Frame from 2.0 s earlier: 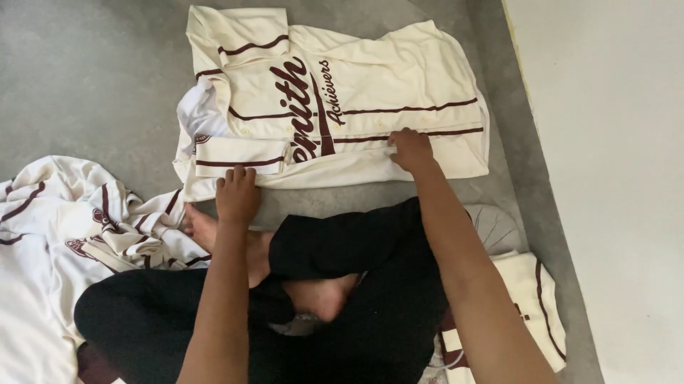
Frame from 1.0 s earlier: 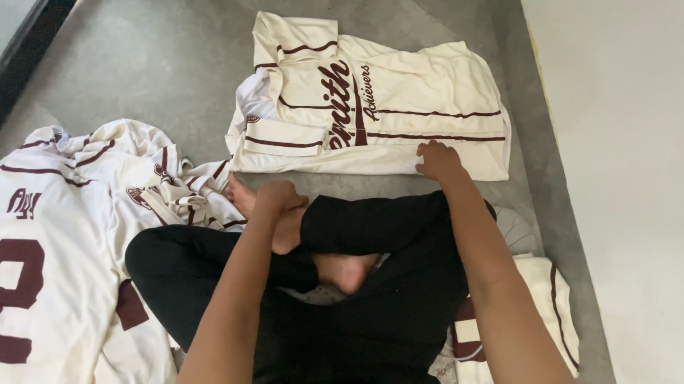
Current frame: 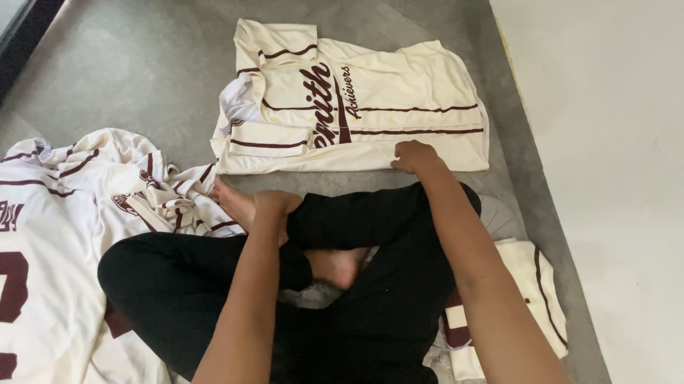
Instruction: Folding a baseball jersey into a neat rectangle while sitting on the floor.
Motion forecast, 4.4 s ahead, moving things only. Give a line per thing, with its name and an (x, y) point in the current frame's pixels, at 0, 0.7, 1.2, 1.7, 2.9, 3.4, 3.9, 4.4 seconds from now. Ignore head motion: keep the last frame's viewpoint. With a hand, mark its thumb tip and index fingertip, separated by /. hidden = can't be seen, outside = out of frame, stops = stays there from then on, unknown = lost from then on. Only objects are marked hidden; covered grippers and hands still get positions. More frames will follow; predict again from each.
left hand: (307, 201)/(285, 191) (306, 207)/(282, 207) (299, 207)/(282, 209) (283, 172)/(283, 177) (264, 166)/(263, 164) (261, 176)/(262, 173) (265, 180)/(264, 178) (277, 190)/(262, 175)
right hand: (392, 164)/(398, 156) (374, 159)/(379, 152) (366, 159)/(373, 153) (375, 170)/(376, 159) (373, 166)/(374, 162) (371, 171)/(373, 166) (373, 172)/(377, 167) (371, 162)/(375, 158)

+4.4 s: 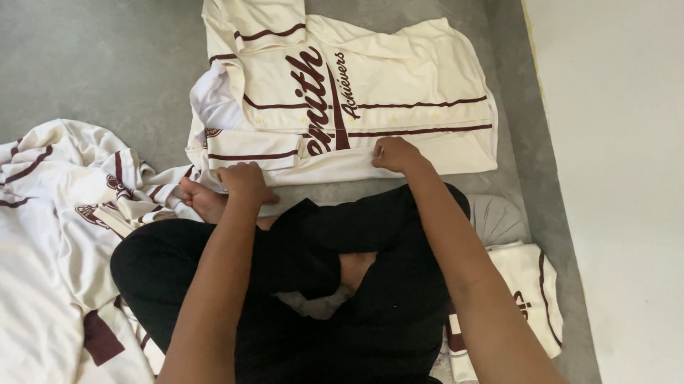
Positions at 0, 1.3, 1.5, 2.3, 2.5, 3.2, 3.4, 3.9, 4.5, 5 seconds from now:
cream Zenith Achievers baseball jersey: (345, 106) (347, 107) (347, 105) (336, 94) (337, 95) (337, 97) (339, 96) (346, 101) (350, 103) (346, 112)
left hand: (269, 198)/(251, 180) (301, 116)/(282, 97) (298, 115)/(280, 93) (296, 115)/(278, 92) (296, 116)/(278, 91) (298, 121)/(284, 104) (299, 118)/(283, 105) (307, 120)/(289, 110) (313, 119)/(287, 116) (354, 63)/(353, 58)
right hand: (373, 163)/(378, 157) (362, 164)/(368, 151) (355, 152)/(368, 149) (266, 54)/(265, 44) (267, 52)/(266, 43) (275, 97)/(277, 94) (282, 111)/(283, 106) (362, 55)/(364, 46) (420, 53)/(432, 40) (455, 43)/(455, 29)

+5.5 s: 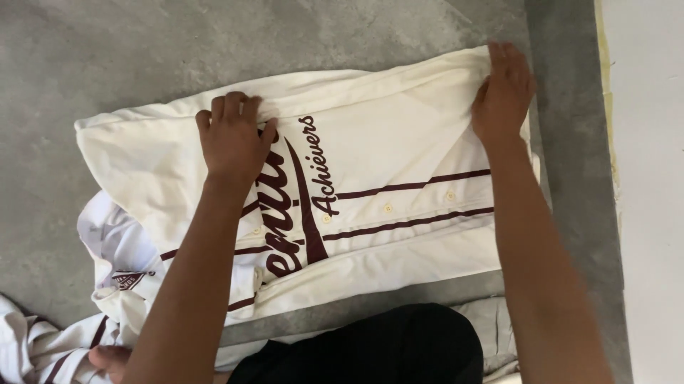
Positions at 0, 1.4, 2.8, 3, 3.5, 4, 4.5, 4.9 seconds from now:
cream Zenith Achievers baseball jersey: (316, 190) (315, 227) (306, 256) (308, 259) (320, 229) (269, 229) (269, 215) (261, 227)
left hand: (272, 121)/(255, 101) (162, 243)/(158, 243) (148, 296)/(131, 281) (155, 291)/(138, 263) (208, 274)/(170, 237) (157, 265)/(113, 232) (209, 236)/(199, 210) (212, 238)/(205, 213)
right hand: (498, 80)/(493, 44) (275, 288)/(276, 256) (245, 346)/(259, 315) (312, 277)/(323, 252) (431, 224)/(447, 200) (417, 198)/(427, 184) (440, 155)/(449, 156) (475, 173)/(492, 170)

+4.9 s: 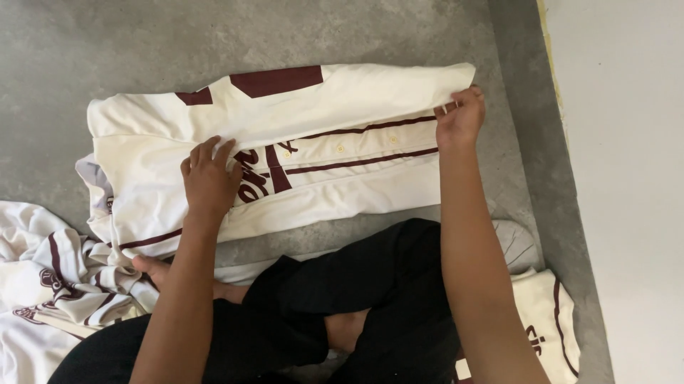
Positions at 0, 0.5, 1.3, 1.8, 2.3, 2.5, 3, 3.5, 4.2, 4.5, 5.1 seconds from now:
cream Zenith Achievers baseball jersey: (280, 149) (282, 151) (281, 152) (285, 150) (282, 148) (281, 147) (287, 146) (286, 144) (281, 154) (280, 160) (259, 173)
left hand: (237, 166)/(232, 144) (233, 163)/(232, 151) (261, 172)/(256, 167) (278, 198)/(277, 197) (268, 182)/(268, 179) (270, 172)/(268, 166) (273, 119)/(258, 95) (208, 89)/(189, 65) (142, 197)/(118, 202) (140, 210)/(132, 208) (95, 180)/(93, 166)
right hand: (452, 95)/(466, 92) (449, 110)/(461, 104) (451, 116)/(467, 106) (442, 165)/(440, 157) (444, 144)/(443, 141) (438, 139)/(445, 134) (408, 103)/(422, 92) (407, 100)/(425, 79) (225, 230)/(214, 213) (218, 218)/(212, 214) (215, 143)/(213, 151)

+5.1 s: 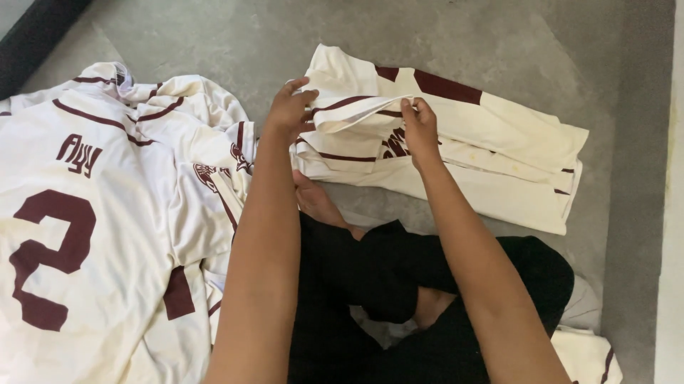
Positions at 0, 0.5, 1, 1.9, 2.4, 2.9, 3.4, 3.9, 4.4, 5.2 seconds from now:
cream Zenith Achievers baseball jersey: (431, 139) (430, 135) (428, 131) (408, 118) (406, 112) (409, 114) (407, 113) (418, 124) (443, 134) (478, 150)
left hand: (315, 92)/(306, 83) (307, 154)/(313, 146) (315, 78)/(312, 94) (279, 68)/(282, 71) (306, 46)/(307, 48) (298, 84)/(297, 77) (292, 69)/(285, 69) (300, 61)/(283, 41) (376, 109)/(368, 79) (342, 153)/(324, 149)
right hand: (409, 104)/(403, 109) (379, 150)/(385, 153) (399, 94)/(396, 97) (353, 61)/(338, 56) (346, 56)/(332, 50) (321, 64)/(315, 53) (325, 65)/(318, 50) (386, 95)/(396, 64) (475, 142)/(499, 121) (460, 196)/(468, 148)

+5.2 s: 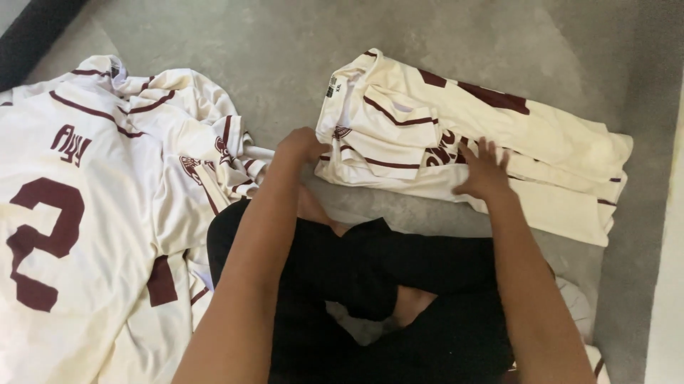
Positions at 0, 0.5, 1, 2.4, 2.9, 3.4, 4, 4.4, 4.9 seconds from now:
cream Zenith Achievers baseball jersey: (468, 147) (472, 153) (460, 139) (440, 121) (466, 141) (470, 155) (468, 156) (466, 154) (464, 151)
left hand: (330, 147)/(313, 142) (344, 192)/(328, 186) (334, 98)/(325, 92) (334, 94)/(327, 88) (339, 139)/(331, 140) (342, 175)/(325, 169) (332, 179)/(324, 173) (336, 169)/(329, 161) (354, 163)/(345, 161)
right hand: (450, 194)/(460, 144) (392, 206)/(408, 189) (374, 114)/(371, 99) (345, 77)/(345, 60) (384, 192)/(381, 180) (376, 205)/(373, 190) (375, 207)/(370, 188) (385, 188)/(387, 170) (383, 190)/(382, 173)

